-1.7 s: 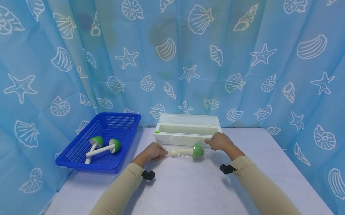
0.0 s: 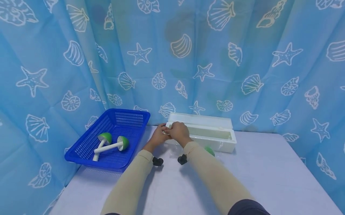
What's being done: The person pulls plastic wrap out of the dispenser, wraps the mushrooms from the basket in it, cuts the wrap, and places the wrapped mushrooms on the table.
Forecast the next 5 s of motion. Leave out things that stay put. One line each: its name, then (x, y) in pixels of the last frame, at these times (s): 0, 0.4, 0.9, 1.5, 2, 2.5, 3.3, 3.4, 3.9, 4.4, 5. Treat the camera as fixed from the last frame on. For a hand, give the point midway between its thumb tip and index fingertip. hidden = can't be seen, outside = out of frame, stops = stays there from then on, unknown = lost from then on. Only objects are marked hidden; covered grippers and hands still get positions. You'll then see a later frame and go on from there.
green-capped toy mushroom: (209, 150) (209, 150) (209, 150) (209, 150) (209, 150) (209, 150) (199, 158) (200, 155) (199, 153) stops
clear plastic wrap sheet: (177, 148) (177, 148) (177, 148) (177, 148) (177, 148) (210, 162) (203, 161) (203, 158) (203, 155) (205, 155) (210, 156)
left hand: (175, 133) (175, 134) (175, 134) (175, 133) (176, 132) (178, 135) (177, 137) (177, 138) (190, 153) (196, 148) (198, 154)
right hand: (171, 132) (175, 130) (187, 133) (228, 137) (229, 135) (216, 151) (205, 151) (208, 145) (210, 144) (209, 141) (208, 153)

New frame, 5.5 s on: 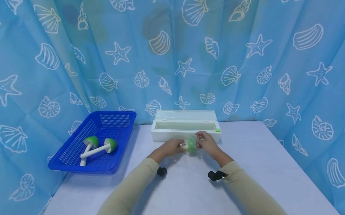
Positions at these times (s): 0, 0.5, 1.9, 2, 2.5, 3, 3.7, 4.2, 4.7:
green-capped toy mushroom: (189, 146) (189, 146) (192, 144) (193, 144) (193, 144) (189, 146) (188, 146) (179, 136) (200, 133)
clear plastic wrap sheet: (190, 147) (187, 146) (192, 144) (192, 143) (193, 144) (189, 147) (188, 146) (179, 136) (200, 133)
left hand: (187, 147) (191, 148) (186, 144) (187, 146) (184, 155) (192, 158) (189, 155) (189, 138) (182, 145)
right hand: (196, 137) (189, 137) (194, 132) (195, 132) (198, 130) (189, 136) (192, 131) (183, 149) (203, 145)

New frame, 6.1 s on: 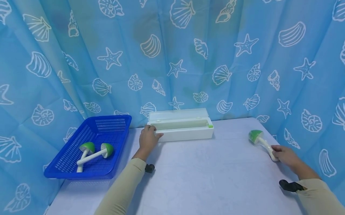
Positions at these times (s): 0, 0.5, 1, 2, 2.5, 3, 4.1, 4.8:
green-capped toy mushroom: (261, 142) (261, 141) (258, 142) (251, 142) stops
clear plastic wrap sheet: (261, 142) (261, 141) (257, 142) (251, 142) stops
left hand: (163, 131) (162, 131) (154, 128) (153, 130) (152, 131) (151, 131) (159, 126) (162, 123)

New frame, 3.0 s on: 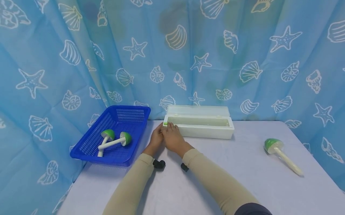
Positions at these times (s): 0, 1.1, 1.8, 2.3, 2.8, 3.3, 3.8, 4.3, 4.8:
clear plastic wrap sheet: hidden hidden (199, 121) (199, 121) (198, 117) (198, 113) (198, 111) stops
left hand: (169, 126) (177, 121) (180, 119) (182, 121) (175, 114) (172, 109) (172, 106) (172, 108) (169, 104)
right hand: (168, 131) (222, 125) (223, 119) (224, 119) (225, 116) (229, 107) (229, 102) (227, 101) (230, 96)

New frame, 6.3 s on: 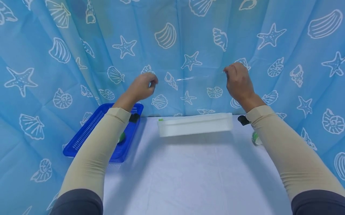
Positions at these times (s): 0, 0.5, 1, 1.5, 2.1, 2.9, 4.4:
white plastic wrap dispenser: (195, 125) (192, 128) (193, 117) (194, 122) (192, 128) stops
clear plastic wrap sheet: (191, 96) (191, 93) (193, 81) (195, 92) (193, 107) (199, 156) (186, 161)
left hand: (160, 85) (161, 76) (163, 64) (159, 75) (154, 94) (172, 175) (163, 138)
right hand: (227, 71) (229, 69) (227, 56) (235, 68) (241, 93) (256, 159) unknown

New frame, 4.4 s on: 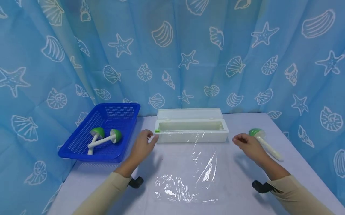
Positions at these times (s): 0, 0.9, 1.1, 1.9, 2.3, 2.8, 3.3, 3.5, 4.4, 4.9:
green-capped toy mushroom: (108, 139) (108, 139) (108, 139) (108, 139) (108, 139) (108, 139) (113, 137) (114, 139) (117, 124) (133, 121)
white plastic wrap dispenser: (191, 127) (190, 123) (189, 120) stops
left hand: (161, 138) (163, 125) (163, 123) (153, 118) (129, 115) (114, 133) (115, 139) (115, 142) (119, 128) (136, 126)

